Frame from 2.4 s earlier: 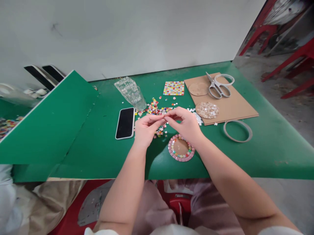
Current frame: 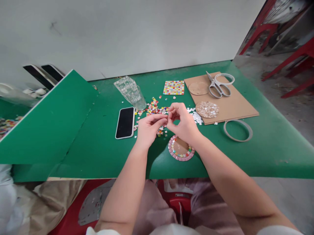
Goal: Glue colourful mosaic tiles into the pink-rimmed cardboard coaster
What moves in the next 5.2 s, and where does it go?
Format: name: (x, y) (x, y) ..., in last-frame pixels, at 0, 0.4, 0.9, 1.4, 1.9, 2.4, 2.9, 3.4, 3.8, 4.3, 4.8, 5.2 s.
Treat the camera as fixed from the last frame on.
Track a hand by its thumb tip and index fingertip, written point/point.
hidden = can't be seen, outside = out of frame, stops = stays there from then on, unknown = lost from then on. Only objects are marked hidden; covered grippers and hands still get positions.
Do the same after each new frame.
small mosaic tile: (167, 117) (168, 118) (163, 115) (164, 116) (167, 117) (167, 117) (159, 114) (160, 114) stops
left hand: (167, 119)/(166, 116) (167, 119)/(167, 116) (164, 116)/(161, 113) (166, 118)/(162, 114) (168, 118)/(166, 115) (166, 118)/(166, 115) (159, 114)/(158, 112) (160, 114)/(158, 112) (161, 116)/(161, 114) (162, 116)/(162, 114) stops
right hand: (170, 120)/(169, 112) (170, 121)/(169, 112) (170, 116)/(168, 111) (168, 117)/(164, 118) (171, 116)/(169, 120) (169, 118)/(169, 119) (180, 105)/(181, 108) (207, 109)/(207, 111) (199, 104)/(201, 105) (207, 110)/(200, 113) (208, 105)/(200, 107) (205, 104)/(198, 103)

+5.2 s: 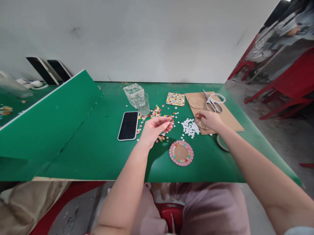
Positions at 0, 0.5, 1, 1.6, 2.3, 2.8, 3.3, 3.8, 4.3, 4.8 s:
roll of white double-sided tape: (225, 144) (225, 144) (225, 144) (226, 138) (201, 130) (201, 130) (195, 130) (193, 132) stops
small mosaic tile: (170, 120) (170, 120) (170, 119) (182, 130) (181, 126) (185, 126) (183, 128) stops
left hand: (170, 123)/(171, 120) (169, 122)/(170, 120) (171, 122)/(170, 120) (183, 134)/(182, 129) (182, 130)/(180, 123) (185, 130)/(185, 124) (184, 132)/(183, 126) stops
right hand: (202, 117)/(196, 115) (203, 115)/(195, 112) (217, 125)/(217, 119) (230, 141)/(227, 134) (200, 125)/(198, 120) (194, 126)/(189, 117) (190, 126)/(185, 118) (189, 128)/(183, 119) stops

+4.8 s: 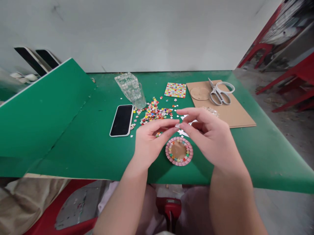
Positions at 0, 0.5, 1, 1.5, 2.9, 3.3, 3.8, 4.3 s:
left hand: (178, 129)/(178, 122) (178, 128)/(177, 120) (177, 129)/(177, 123) (178, 132)/(180, 122) (173, 133)/(174, 131) (173, 133)/(177, 127) (178, 137)/(180, 129) (178, 137)/(180, 129)
right hand: (184, 125)/(177, 114) (181, 123)/(176, 114) (183, 127)/(176, 116) (185, 127)/(177, 118) (185, 139)/(165, 126) (195, 138)/(182, 124) (187, 134)/(178, 118) (186, 134)/(179, 118)

